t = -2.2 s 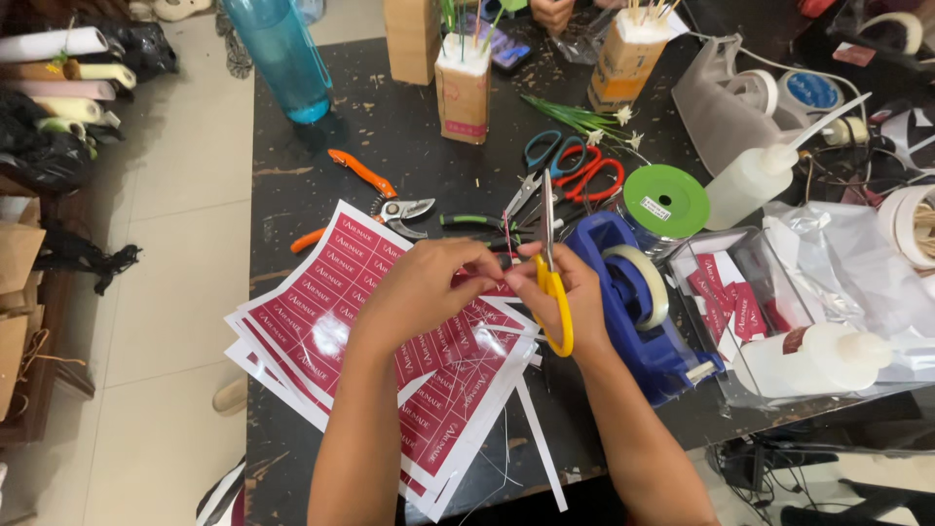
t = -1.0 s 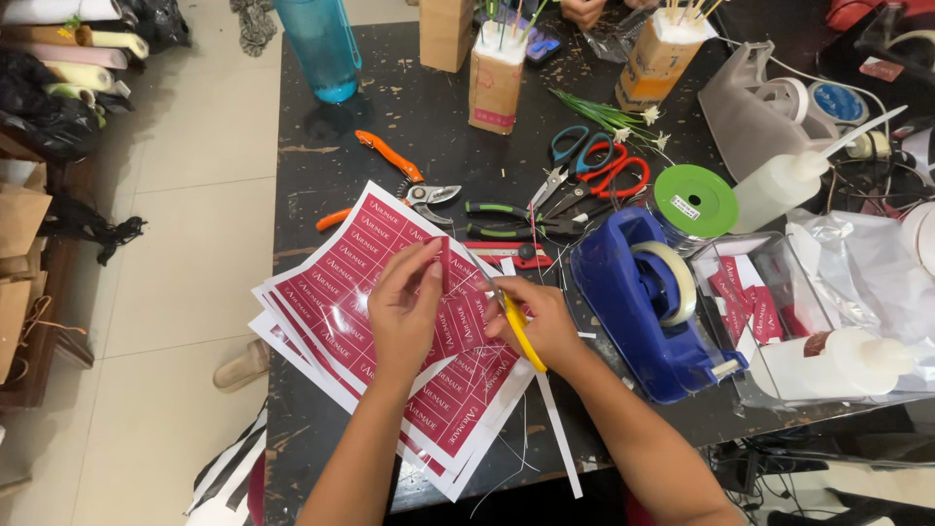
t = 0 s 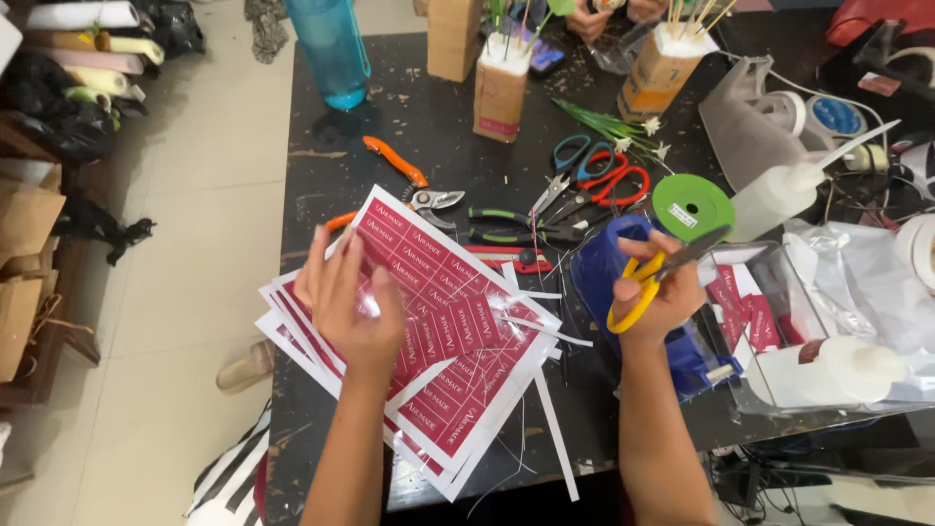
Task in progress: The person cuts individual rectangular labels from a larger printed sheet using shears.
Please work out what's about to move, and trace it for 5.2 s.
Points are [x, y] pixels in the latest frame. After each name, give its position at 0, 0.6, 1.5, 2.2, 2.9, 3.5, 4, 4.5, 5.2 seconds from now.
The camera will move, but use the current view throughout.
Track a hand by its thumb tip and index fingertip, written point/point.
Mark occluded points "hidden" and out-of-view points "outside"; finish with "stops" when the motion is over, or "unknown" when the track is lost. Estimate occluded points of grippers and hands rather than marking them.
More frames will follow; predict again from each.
yellow-handled scissors: [656, 267] [536, 297] [497, 308] [491, 318] [494, 313] [494, 317] [496, 310] stops
single cut maroon label: [355, 266] [429, 271] [445, 270] [436, 270] [432, 271] [436, 273] [430, 271] [416, 260] [428, 266]
left hand: [378, 267]/[360, 238] [426, 267]/[436, 253] [447, 278]/[431, 251] [446, 283]/[416, 242] [445, 283]/[417, 245] [450, 286]/[421, 248] [444, 282]/[433, 265] [437, 261]/[428, 250] [445, 272]/[442, 268]
right hand: [611, 291]/[651, 235] [499, 299]/[516, 269] [492, 350]/[471, 291] [510, 366]/[466, 329] [509, 358]/[476, 317] [502, 359]/[477, 323] [497, 351]/[476, 305] [467, 338]/[470, 269] [489, 339]/[478, 280]

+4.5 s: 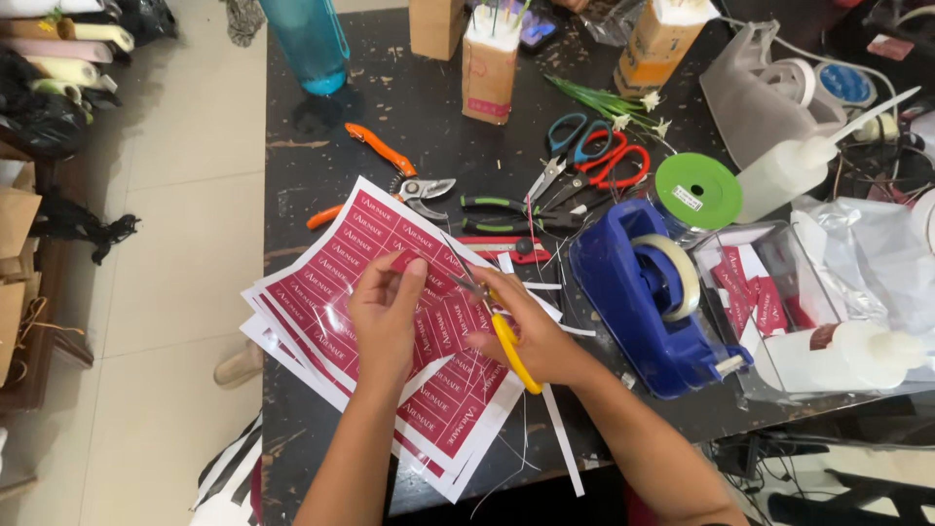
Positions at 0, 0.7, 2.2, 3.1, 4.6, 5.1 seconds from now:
single cut maroon label: [408, 262] [421, 268] [424, 279] stops
left hand: [430, 263]/[421, 250] [439, 274]/[436, 269] [441, 280]/[443, 282] stops
right hand: [464, 343]/[467, 269] [488, 339]/[475, 278] [466, 352]/[476, 286] [468, 336]/[480, 287] stops

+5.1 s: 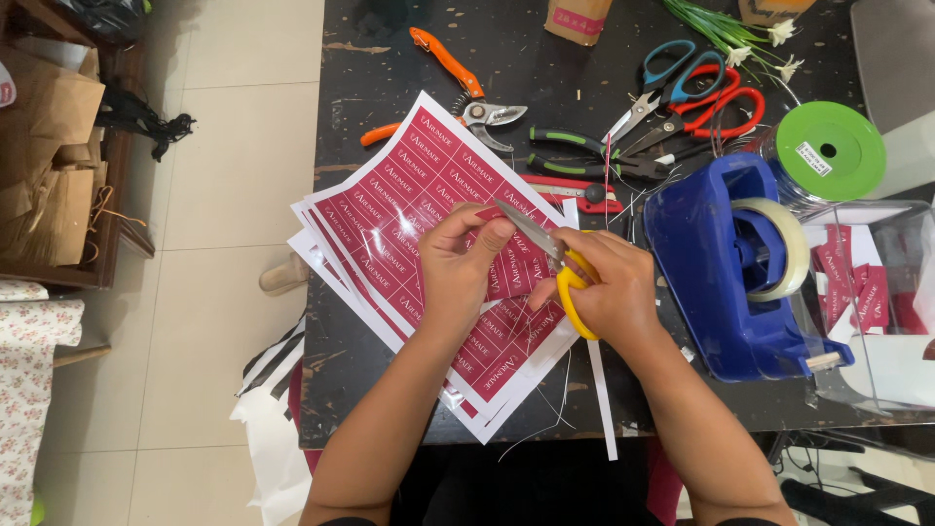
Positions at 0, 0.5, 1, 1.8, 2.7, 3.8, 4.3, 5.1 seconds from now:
yellow-handled scissors: [560, 259] [572, 244] [574, 233] [603, 217] [573, 226] [609, 224] [567, 252] [569, 247]
single cut maroon label: [489, 213] [472, 205] [460, 190] [535, 216] [521, 203] [534, 216] [505, 202] [503, 199]
left hand: [514, 219]/[512, 221] [502, 210]/[509, 210] [481, 195]/[490, 197] [561, 232]/[556, 234] [532, 229]/[543, 216] [545, 232]/[544, 224] [516, 209]/[510, 234] [504, 208]/[501, 229]
right hand: [524, 285]/[549, 234] [536, 265]/[565, 213] [543, 254]/[565, 206] [555, 239]/[575, 195] [536, 255]/[548, 218] [569, 237]/[574, 210] [586, 300]/[536, 251] [574, 294]/[539, 246]

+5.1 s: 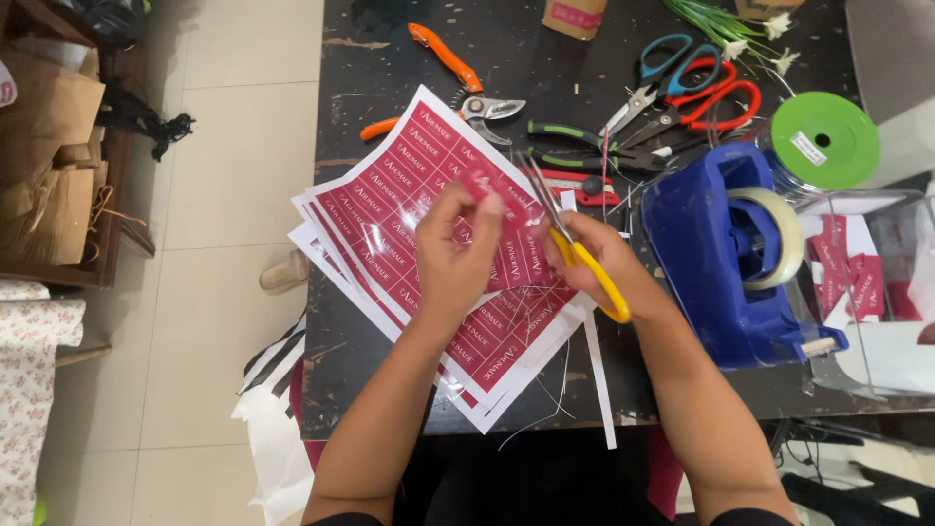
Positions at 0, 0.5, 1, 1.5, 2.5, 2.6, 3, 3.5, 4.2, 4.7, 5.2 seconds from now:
yellow-handled scissors: [564, 237] [599, 189] [621, 198] [592, 191] [599, 186] [603, 185] [590, 205] [667, 177] [657, 215] [643, 290] [615, 308]
single cut maroon label: [500, 193] [533, 196] [693, 221] [846, 245] stops
strip of maroon labels: [514, 263] [514, 263] [514, 263] [514, 263] [535, 246] [531, 243] [550, 250] [510, 252] [504, 251] [534, 283] [534, 283]
large printed sheet of maroon labels: [406, 197] [406, 197] [406, 197] [406, 197] [438, 229] [438, 227] [453, 236] stops
left hand: [500, 197]/[496, 218] [593, 212]/[598, 185] outside [543, 124]/[554, 113] [536, 257]/[546, 220] [531, 231]/[525, 206] [555, 218]/[562, 186] [511, 214]/[491, 166] [485, 219]/[487, 211] [547, 229]/[551, 193] [582, 295]/[591, 280]
right hand: [569, 283]/[535, 237] [588, 211]/[607, 152] [610, 222]/[629, 166] [582, 216]/[601, 158] [590, 219]/[605, 159] [591, 221]/[606, 158] [559, 232]/[570, 190] [636, 178]/[651, 153] [729, 254]/[606, 175] [719, 311]/[570, 282] [689, 366]/[553, 313]

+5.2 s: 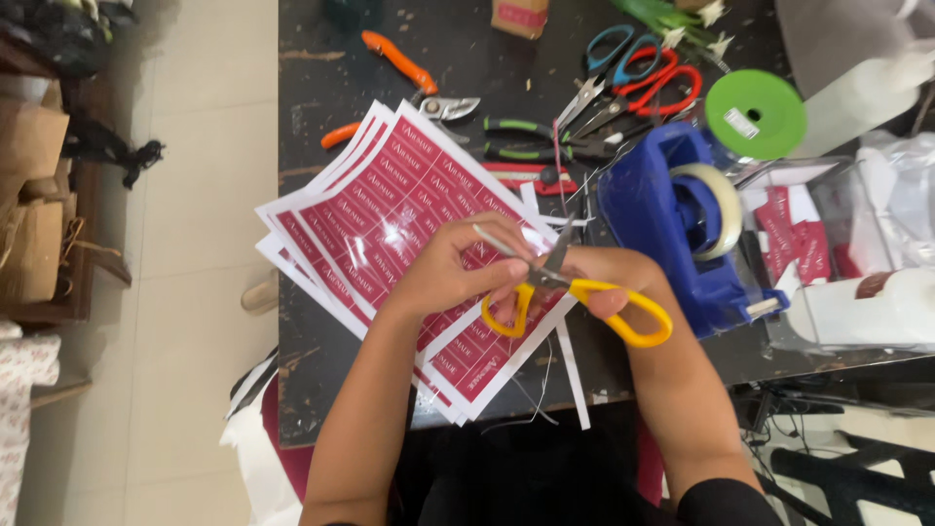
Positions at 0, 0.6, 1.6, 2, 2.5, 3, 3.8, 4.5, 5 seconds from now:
yellow-handled scissors: [549, 278] [547, 264] [547, 270] [545, 268] [543, 270] [538, 268] [535, 287] [539, 264] [538, 260]
left hand: [524, 271]/[531, 256] [528, 248]/[524, 244] [531, 248]/[527, 245] [531, 244]/[527, 239] [427, 172]/[457, 200] [476, 217]/[493, 175] [524, 269]/[514, 264] [509, 252]/[493, 240] [506, 247]/[499, 237]
right hand: [614, 322]/[498, 290] [609, 308]/[501, 290] [622, 310]/[505, 298] [613, 310]/[505, 300] [624, 298]/[497, 301] [602, 305]/[496, 299] [599, 330]/[508, 325] [622, 312]/[510, 282] [620, 297]/[504, 262]

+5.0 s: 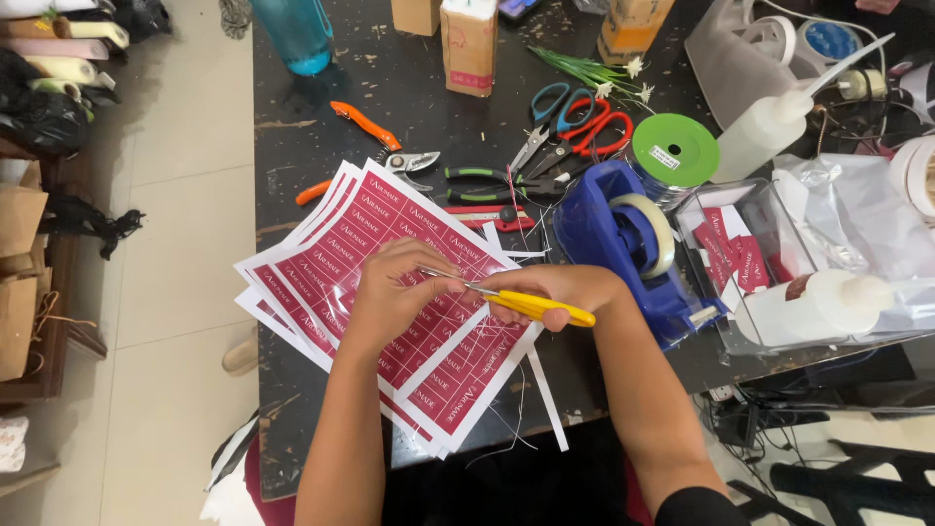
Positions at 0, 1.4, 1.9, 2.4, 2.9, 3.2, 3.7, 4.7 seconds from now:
yellow-handled scissors: [494, 294] [496, 292] [490, 294] [513, 220] [533, 202] [529, 204] [501, 222] [546, 241]
strip of maroon labels: [376, 281] [376, 281] [376, 281] [376, 281] [376, 281] [415, 286] [307, 246] [334, 189]
left hand: [464, 284]/[458, 276] [449, 279]/[455, 271] [456, 286]/[451, 268] [389, 226]/[386, 215] [446, 279]/[416, 238] [442, 288]/[426, 255] [411, 199]/[420, 192] [411, 203]/[368, 171]
right hand: [563, 319]/[467, 299] [575, 316]/[474, 302] [567, 318]/[468, 302] [543, 249]/[488, 223] [549, 216]/[509, 194] [542, 218]/[506, 195] [510, 267]/[482, 212] [564, 281]/[520, 241]

